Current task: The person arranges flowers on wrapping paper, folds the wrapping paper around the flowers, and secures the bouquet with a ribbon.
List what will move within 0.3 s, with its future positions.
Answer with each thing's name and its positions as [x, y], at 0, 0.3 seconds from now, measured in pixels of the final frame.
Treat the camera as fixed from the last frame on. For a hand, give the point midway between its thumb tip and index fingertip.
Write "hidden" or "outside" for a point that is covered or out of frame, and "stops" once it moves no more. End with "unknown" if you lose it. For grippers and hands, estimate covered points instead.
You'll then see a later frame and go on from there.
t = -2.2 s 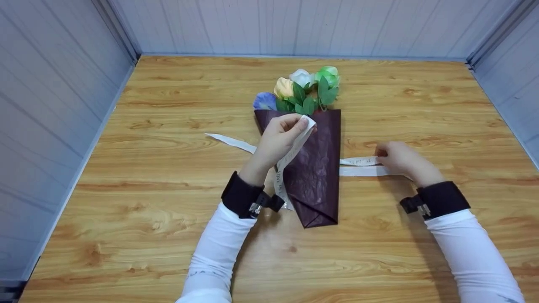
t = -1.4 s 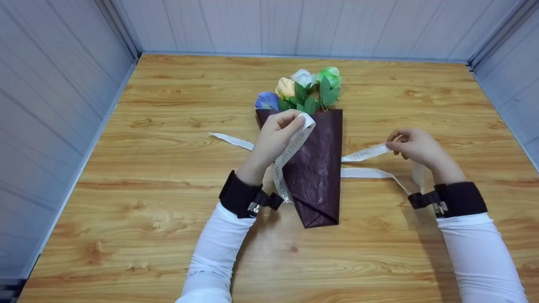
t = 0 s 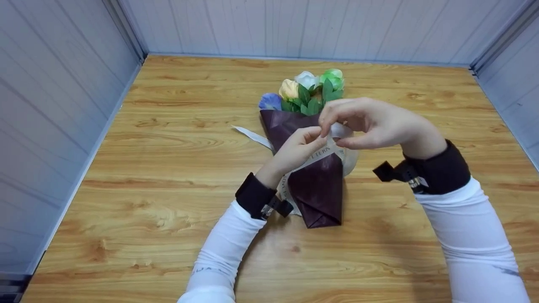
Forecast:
right hand: [329, 140] [317, 123]

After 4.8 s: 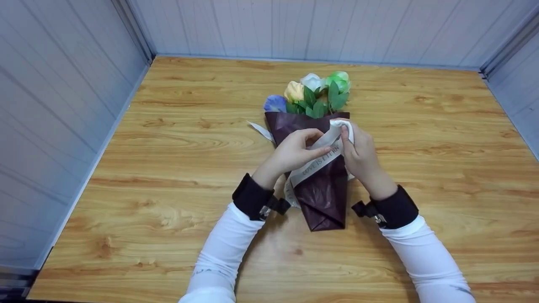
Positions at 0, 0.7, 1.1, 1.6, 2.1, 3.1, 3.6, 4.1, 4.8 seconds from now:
white printed ribbon: [335, 144] [336, 148] [337, 150] [337, 151] [337, 153] [335, 153] [332, 150] [333, 158] [329, 164]
left hand: [327, 144] [326, 151] [327, 166] [329, 169] [326, 161] [305, 126] [301, 121] [297, 140] [269, 136]
right hand: [336, 123] [337, 130] [339, 130] [337, 131] [339, 133] [371, 133] [373, 135] [382, 124] [387, 140]

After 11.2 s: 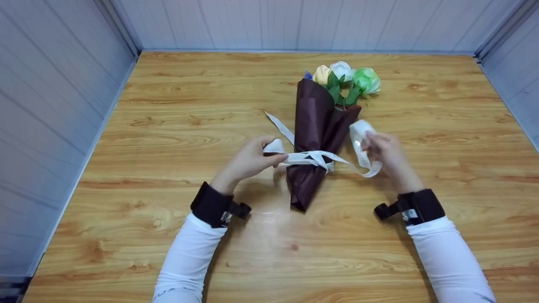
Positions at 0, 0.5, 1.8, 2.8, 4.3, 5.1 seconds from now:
white printed ribbon: [316, 157] [315, 158] [310, 155] [309, 153] [310, 145] [316, 147]
left hand: [280, 156] [287, 145] [302, 153] [289, 140] [286, 136] [305, 147]
right hand: [363, 138] [327, 166] [311, 162] [315, 159] [323, 148] [318, 151]

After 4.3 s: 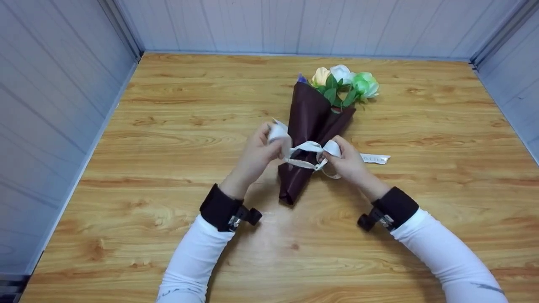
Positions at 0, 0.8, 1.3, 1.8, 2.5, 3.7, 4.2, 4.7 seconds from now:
flower bouquet wrapped in maroon paper: [316, 129] [317, 128] [318, 125] [320, 131] [318, 127] [327, 129] [334, 140] [335, 139]
white printed ribbon: [310, 149] [316, 151] [314, 145] [316, 153] [310, 153] [325, 157] [308, 172] [311, 170]
left hand: [286, 139] [305, 151] [296, 134] [279, 142] [279, 157] [265, 144] [249, 137] [261, 130]
right hand: [322, 152] [317, 154] [324, 157] [333, 154] [344, 153] [374, 139] [392, 139] [366, 136]

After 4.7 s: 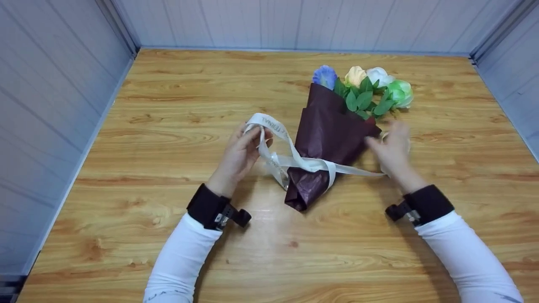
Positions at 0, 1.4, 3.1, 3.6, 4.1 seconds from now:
white printed ribbon: [311, 165] [338, 144] [350, 162] [335, 158] [330, 160]
left hand: [259, 125] [246, 142] [248, 151] [185, 134] unknown
right hand: [366, 131] [371, 141] [379, 175] [342, 179] [333, 182]

